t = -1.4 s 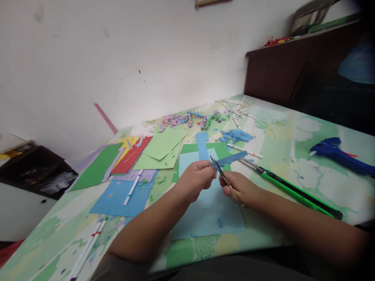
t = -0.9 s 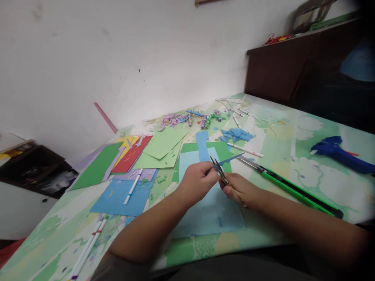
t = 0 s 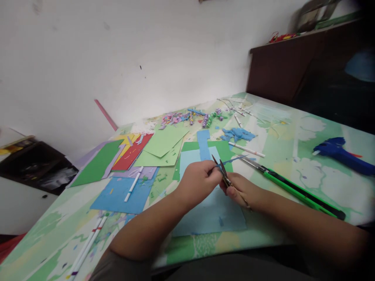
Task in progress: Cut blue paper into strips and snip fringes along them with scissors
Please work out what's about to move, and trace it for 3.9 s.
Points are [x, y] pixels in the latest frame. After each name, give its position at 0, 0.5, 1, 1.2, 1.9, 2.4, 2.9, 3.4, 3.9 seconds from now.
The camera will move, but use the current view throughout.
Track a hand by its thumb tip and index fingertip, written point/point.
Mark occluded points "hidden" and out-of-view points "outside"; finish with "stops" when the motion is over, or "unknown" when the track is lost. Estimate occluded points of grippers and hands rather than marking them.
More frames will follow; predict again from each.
left hand: [216, 171]/[210, 180] [216, 171]/[211, 181] [218, 167]/[218, 175] [218, 167]/[216, 177] [219, 166]/[217, 175] [218, 166]/[217, 176] [219, 167]/[219, 176] [218, 167]/[219, 175] [216, 166]/[217, 173]
right hand: [230, 189]/[227, 192] [228, 190]/[226, 191] [225, 186]/[227, 187] [227, 186]/[225, 186] [225, 186]/[227, 187] [226, 185]/[224, 186] [222, 186]/[225, 185] [223, 187]/[229, 184] [218, 183]/[227, 183]

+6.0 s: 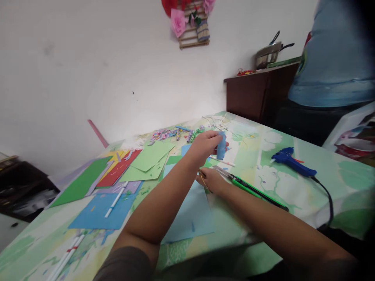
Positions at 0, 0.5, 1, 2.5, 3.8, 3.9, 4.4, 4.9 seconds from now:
gold-handled scissors: [202, 177] hidden hidden [214, 163] [198, 182] [197, 183] [197, 185] [198, 181]
short fringed blue paper strip: [221, 145] [206, 170] [186, 169] [193, 170] [182, 198] [183, 200] [180, 202] [178, 196]
left hand: [222, 137]/[226, 140] [209, 162]/[212, 164] [185, 159]/[187, 160] [190, 163]/[196, 171] [188, 185]/[192, 186] [188, 186]/[192, 186] [187, 187]/[190, 189] [184, 181]/[185, 185]

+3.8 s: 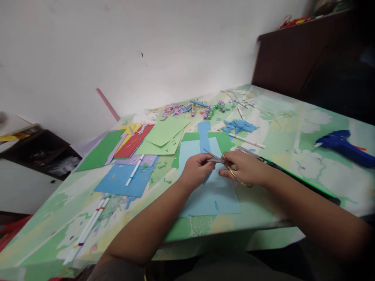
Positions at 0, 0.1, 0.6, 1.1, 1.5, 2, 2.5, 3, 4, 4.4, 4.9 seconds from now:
gold-handled scissors: [223, 162] [222, 162] [221, 164] [224, 161] [221, 164] [222, 166] [221, 166] [222, 165] [239, 141] [261, 134] [258, 137]
short fringed blue paper strip: [207, 176] [208, 178] [205, 180] [203, 174] [205, 177] [207, 181] [209, 181] [207, 181] [212, 120] hidden hidden
left hand: [214, 163]/[218, 164] [214, 165]/[219, 165] [214, 165]/[216, 168] [211, 159]/[211, 163] [212, 163]/[215, 165] [213, 165]/[215, 167] [214, 165]/[217, 168] [214, 167]/[217, 167] [212, 114]/[214, 116] [219, 124]/[217, 121] [205, 137]/[201, 135]
right hand: [219, 173]/[229, 169] [220, 174]/[229, 170] [220, 176]/[230, 172] [221, 173]/[231, 169] [218, 176]/[228, 174] [219, 178]/[228, 174] [219, 179]/[229, 175] [218, 178]/[230, 173] [229, 142]/[230, 147] [248, 134]/[245, 135] [243, 138]/[240, 138]

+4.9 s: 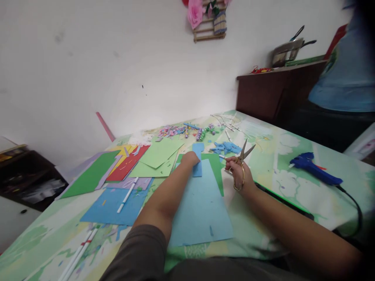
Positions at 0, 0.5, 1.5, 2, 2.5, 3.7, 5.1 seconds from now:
gold-handled scissors: [241, 160] [233, 148] [224, 155] [212, 159] [213, 161] stops
long wide blue paper strip: [197, 159] [204, 153] [157, 127] [159, 131] [156, 133] [159, 135] [160, 135]
left hand: [197, 158]/[194, 156] [205, 158]/[205, 156] [193, 137]/[192, 142] [194, 142]/[190, 144] [192, 141]/[189, 144] [194, 143]/[190, 145] [194, 143]/[191, 146]
right hand: [229, 161]/[227, 161] [224, 148]/[223, 152] [214, 157]/[217, 163] [205, 163]/[209, 173] [205, 165]/[209, 174] [204, 166]/[209, 177] [203, 169]/[208, 178]

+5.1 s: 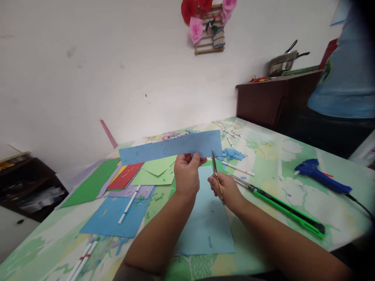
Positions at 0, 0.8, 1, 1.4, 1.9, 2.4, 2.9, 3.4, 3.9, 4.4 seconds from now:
gold-handled scissors: [215, 171] [226, 167] [234, 161] [235, 161] [232, 160] [224, 156] [234, 160] [210, 175] [215, 173] [217, 176]
long wide blue paper strip: [172, 148] [179, 135] [198, 144] [198, 142] [176, 158] [223, 174] [218, 174] [205, 151] [218, 154] [222, 155]
left hand: [198, 151]/[195, 154] [194, 152]/[193, 151] [208, 155]/[206, 156] [209, 156]/[209, 157] [214, 168]/[216, 173] [202, 156]/[199, 151] [209, 160]/[206, 160] [196, 150]/[195, 152] [209, 160]/[208, 164] [212, 164]/[212, 170]
right hand: [207, 176]/[212, 186] [216, 169]/[216, 175] [219, 163]/[220, 168] [219, 164]/[227, 166] [216, 167]/[223, 166] [213, 168]/[213, 174] [217, 166]/[219, 166] [205, 180]/[211, 195] [209, 177]/[210, 189] [208, 178]/[209, 184]

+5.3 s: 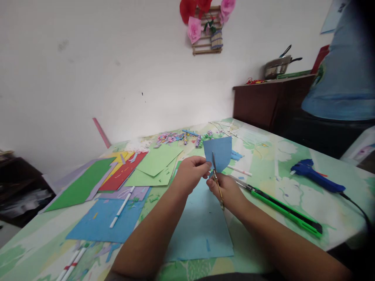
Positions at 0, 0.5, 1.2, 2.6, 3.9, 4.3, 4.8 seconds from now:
gold-handled scissors: [215, 174] [213, 174] [213, 177] [214, 179] [234, 165] [238, 159] [247, 160]
long wide blue paper strip: [220, 155] [216, 155] [218, 158] [220, 158] [205, 158] [213, 162] [218, 163]
left hand: [211, 164]/[209, 171] [205, 155]/[205, 160] [206, 156]/[204, 167] [209, 157]/[210, 164] [195, 150]/[194, 157] [204, 155]/[204, 162] [204, 157]/[202, 165]
right hand: [205, 179]/[210, 187] [204, 182]/[211, 189] [204, 182]/[211, 191] [204, 185]/[209, 193] [216, 170]/[217, 170] [220, 166]/[225, 160] [224, 165]/[231, 165]

